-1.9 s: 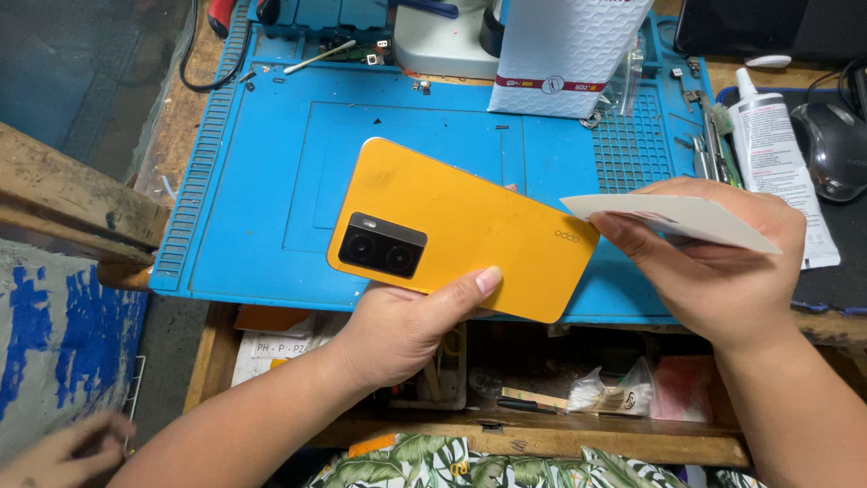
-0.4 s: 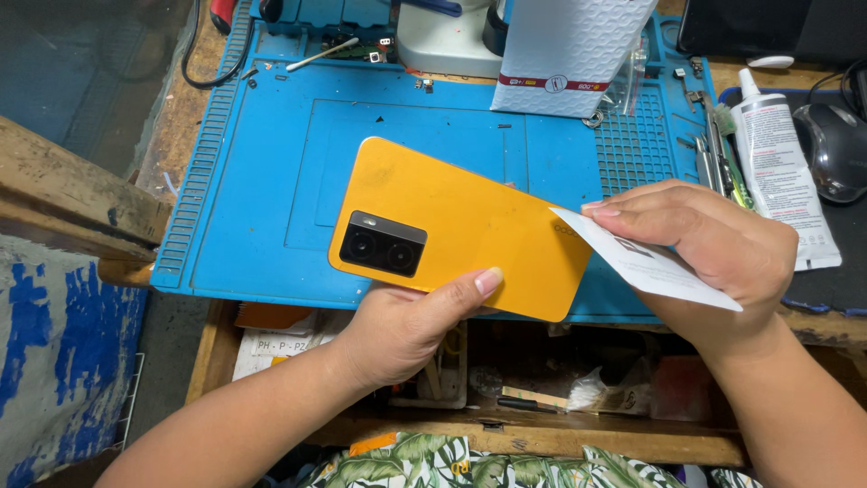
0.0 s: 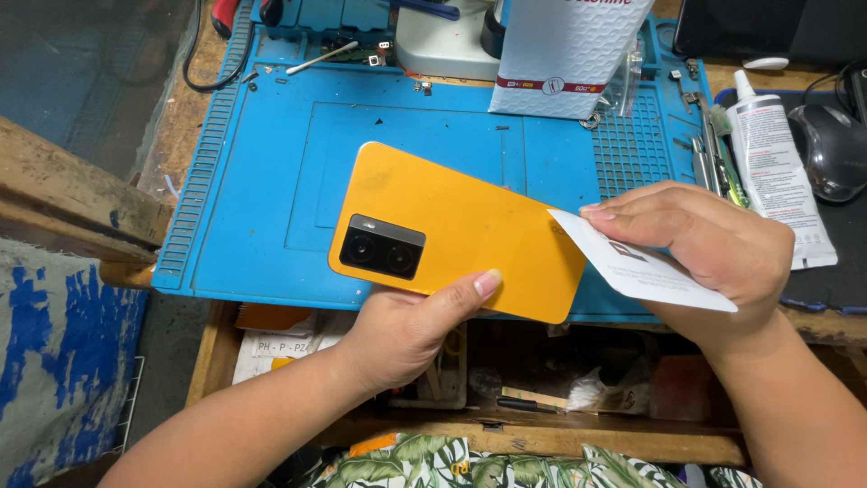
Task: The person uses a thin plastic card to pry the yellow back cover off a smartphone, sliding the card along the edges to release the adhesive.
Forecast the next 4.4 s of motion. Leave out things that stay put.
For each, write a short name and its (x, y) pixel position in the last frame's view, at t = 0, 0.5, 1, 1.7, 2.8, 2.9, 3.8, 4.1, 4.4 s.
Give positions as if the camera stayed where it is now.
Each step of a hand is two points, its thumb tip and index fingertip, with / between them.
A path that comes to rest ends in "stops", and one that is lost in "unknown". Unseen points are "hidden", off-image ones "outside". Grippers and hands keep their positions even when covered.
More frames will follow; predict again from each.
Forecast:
yellow smartphone: (462, 232) (460, 237) (462, 244) (465, 246) (469, 247) (468, 247) (478, 258) (474, 245) (465, 231)
thin white printed plastic card: (641, 263) (648, 270) (644, 267) (644, 275) (638, 268) (636, 267) (678, 227) (683, 199) (689, 197)
left hand: (483, 283)/(499, 260) (486, 288)/(500, 226) (491, 297)/(516, 267) (499, 306)/(522, 270) (503, 305)/(523, 253) (507, 305)/(527, 253) (515, 306)/(541, 232) (512, 286)/(540, 209) (506, 273)/(523, 204)
right hand: (590, 251)/(602, 216) (595, 246)/(608, 220) (593, 246)/(602, 225) (589, 257)/(603, 228) (581, 236)/(589, 222) (581, 237)/(589, 223) (592, 220)/(595, 215) (590, 214)/(598, 202) (588, 195)/(606, 184)

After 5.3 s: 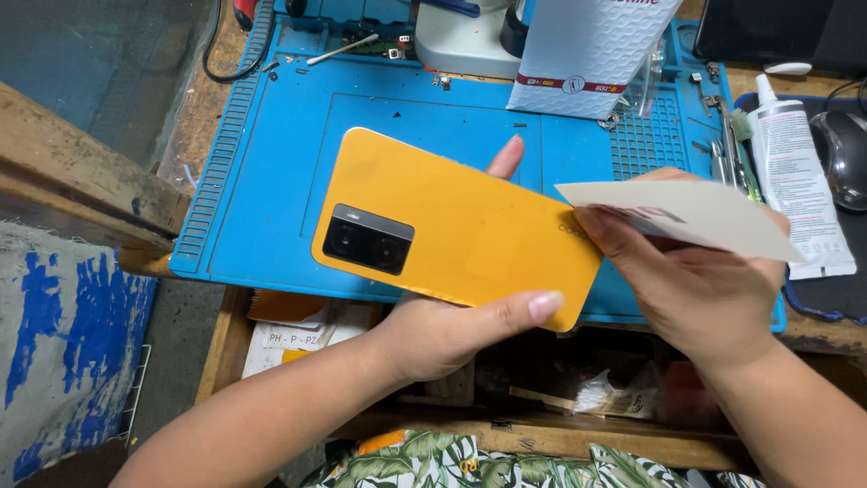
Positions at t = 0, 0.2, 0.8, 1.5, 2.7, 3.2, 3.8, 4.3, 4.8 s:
yellow smartphone: (458, 229) (458, 214) (538, 289) (543, 258) (549, 279) (548, 278) (547, 277) (544, 278) (526, 284)
thin white printed plastic card: (680, 214) (688, 166) (695, 228) (708, 224) (633, 223) (675, 239) (669, 253) (643, 302) (603, 311)
left hand: (548, 303)/(509, 150) (516, 287)/(525, 181) (536, 326)/(566, 236) (529, 279)/(565, 229) (527, 285)/(556, 279) (522, 285)/(563, 240) stops
right hand: (599, 223)/(606, 193) (608, 194)/(622, 154) (633, 219)/(643, 203) (632, 238)/(645, 220) (576, 214)/(580, 196) (612, 226)/(620, 213) (608, 239)/(613, 220) (639, 282)/(611, 230) (579, 285)/(574, 226)

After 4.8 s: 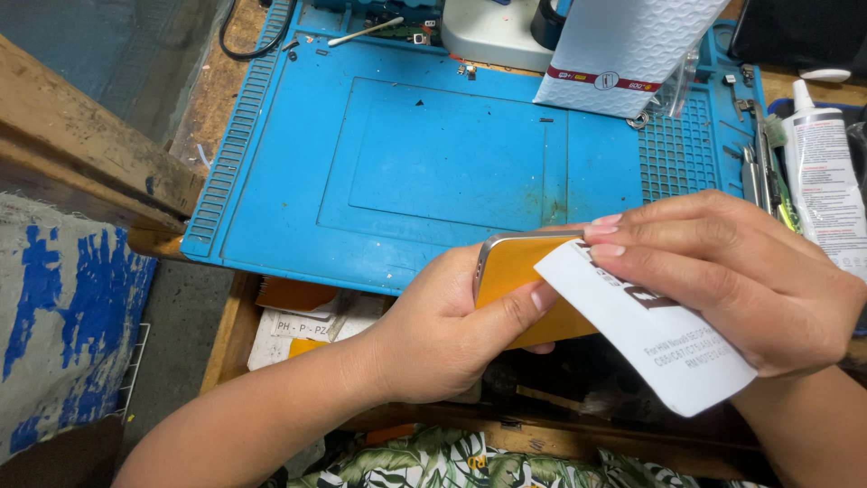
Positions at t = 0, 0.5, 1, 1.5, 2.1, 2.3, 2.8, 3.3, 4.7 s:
yellow smartphone: (558, 291) (570, 290) (572, 284) (569, 276) (568, 277) (565, 281) (572, 282) (571, 281) (564, 294)
thin white printed plastic card: (645, 325) (652, 308) (643, 280) (680, 220) (673, 255) (656, 286) (709, 238) (696, 269) (675, 329)
left hand: (554, 290)/(593, 249) (548, 309)/(583, 269) (546, 299)/(566, 273) (536, 286)/(558, 255) (540, 287)/(564, 261) (544, 292)/(568, 268) (544, 296)/(569, 268) (543, 298)/(569, 264) (554, 326)/(589, 283)
right hand: (618, 296)/(616, 234) (610, 279)/(616, 227) (589, 276)/(602, 223) (606, 212)/(617, 195) (616, 234)/(615, 204) (623, 262)/(618, 212) (628, 227)/(637, 208) (640, 254)/(642, 231) (634, 296)/(621, 234)

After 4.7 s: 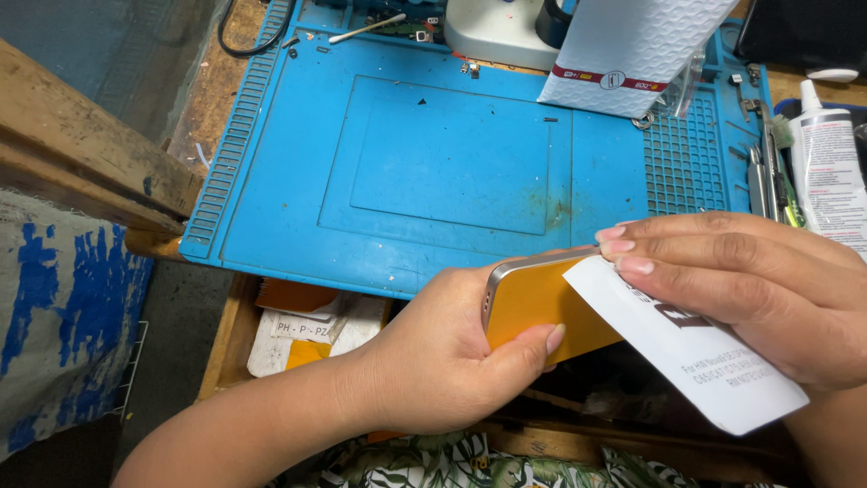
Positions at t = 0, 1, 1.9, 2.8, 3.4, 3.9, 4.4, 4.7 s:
yellow smartphone: (569, 304) (569, 305) (567, 305) (572, 284) (579, 287) (582, 222) (557, 282) (536, 262)
thin white printed plastic card: (684, 344) (662, 323) (660, 298) (661, 166) (669, 164) (836, 121) (707, 210) (691, 223)
left hand: (558, 337)/(595, 293) (546, 334)/(570, 308) (543, 336)/(565, 316) (543, 305)/(560, 279) (540, 310)/(562, 284) (594, 162)/(571, 57) (530, 176)/(571, 137) (526, 159)/(554, 131)
right hand: (641, 308)/(629, 244) (607, 282)/(617, 240) (593, 280)/(602, 245) (605, 239)/(593, 228) (616, 238)/(596, 230) (714, 170)/(764, 77) (627, 240)/(648, 195) (743, 251)/(669, 188)

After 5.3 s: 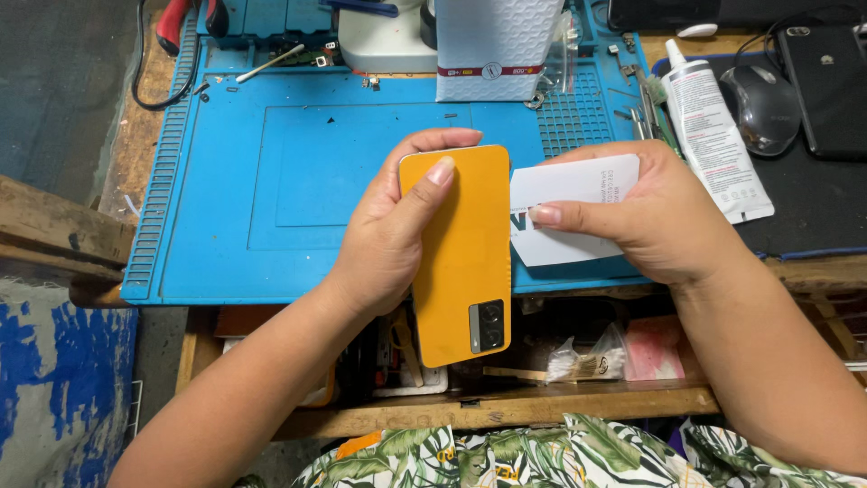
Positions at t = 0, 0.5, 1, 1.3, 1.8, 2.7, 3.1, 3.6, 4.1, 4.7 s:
yellow smartphone: (458, 255) (461, 258) (459, 262) (463, 264) (466, 265) (473, 266) (473, 267) (474, 272) (470, 258) (477, 265)
thin white printed plastic card: (572, 207) (568, 208) (567, 216) (565, 222) (565, 219) (577, 200) (582, 186) (572, 176) (590, 118) (608, 134)
left hand: (445, 168)/(473, 143) (475, 197)/(479, 135) (474, 217)/(477, 146) (484, 212)/(478, 150) (488, 215)/(486, 159) (499, 225)/(501, 164) (502, 232)/(502, 188) (505, 241)/(503, 207) (486, 213)/(480, 178) (506, 230)/(508, 198)
right hand: (551, 219)/(542, 188) (531, 211)/(537, 164) (559, 212)/(551, 158) (532, 225)/(530, 178) (531, 204)/(533, 187) (542, 183)/(547, 167) (546, 189)/(545, 163) (553, 192)/(538, 166) (627, 146)/(583, 76) (552, 176)/(567, 137)

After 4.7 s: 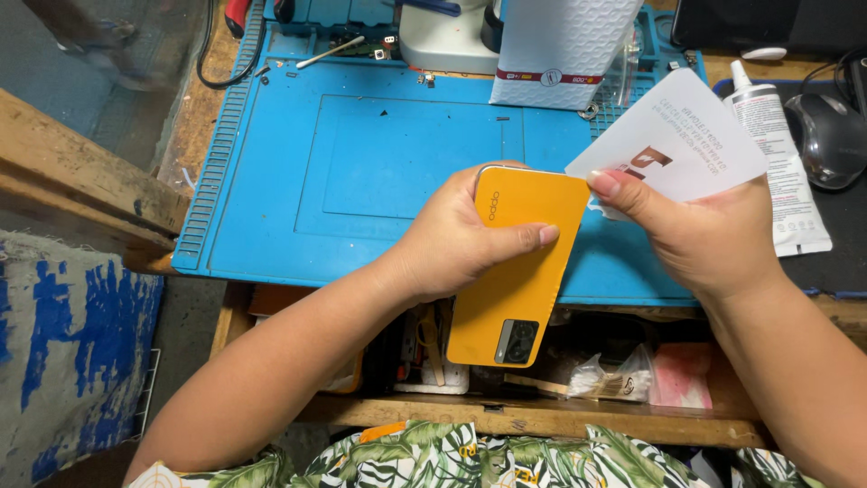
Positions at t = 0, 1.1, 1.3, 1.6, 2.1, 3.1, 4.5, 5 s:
yellow smartphone: (516, 266) (516, 278) (516, 280) (513, 281) (546, 241) (523, 195) (538, 178) (536, 161)
thin white printed plastic card: (667, 146) (607, 136) (613, 144) (621, 148) (701, 137) (707, 152) (731, 109) (746, 112)
left hand: (550, 233)/(554, 202) (554, 255)/(561, 223) (558, 256)/(566, 221) (561, 245)/(538, 209) (549, 316)/(531, 151) (528, 252)/(548, 120) (552, 241)/(550, 96) (564, 225)/(515, 76)
right hand: (603, 183)/(622, 146) (552, 183)/(560, 142) (558, 188)/(565, 152) (569, 210)/(579, 164) (624, 160)/(668, 111) (641, 168)/(702, 108) (685, 126)/(689, 99) (674, 126)/(687, 105)

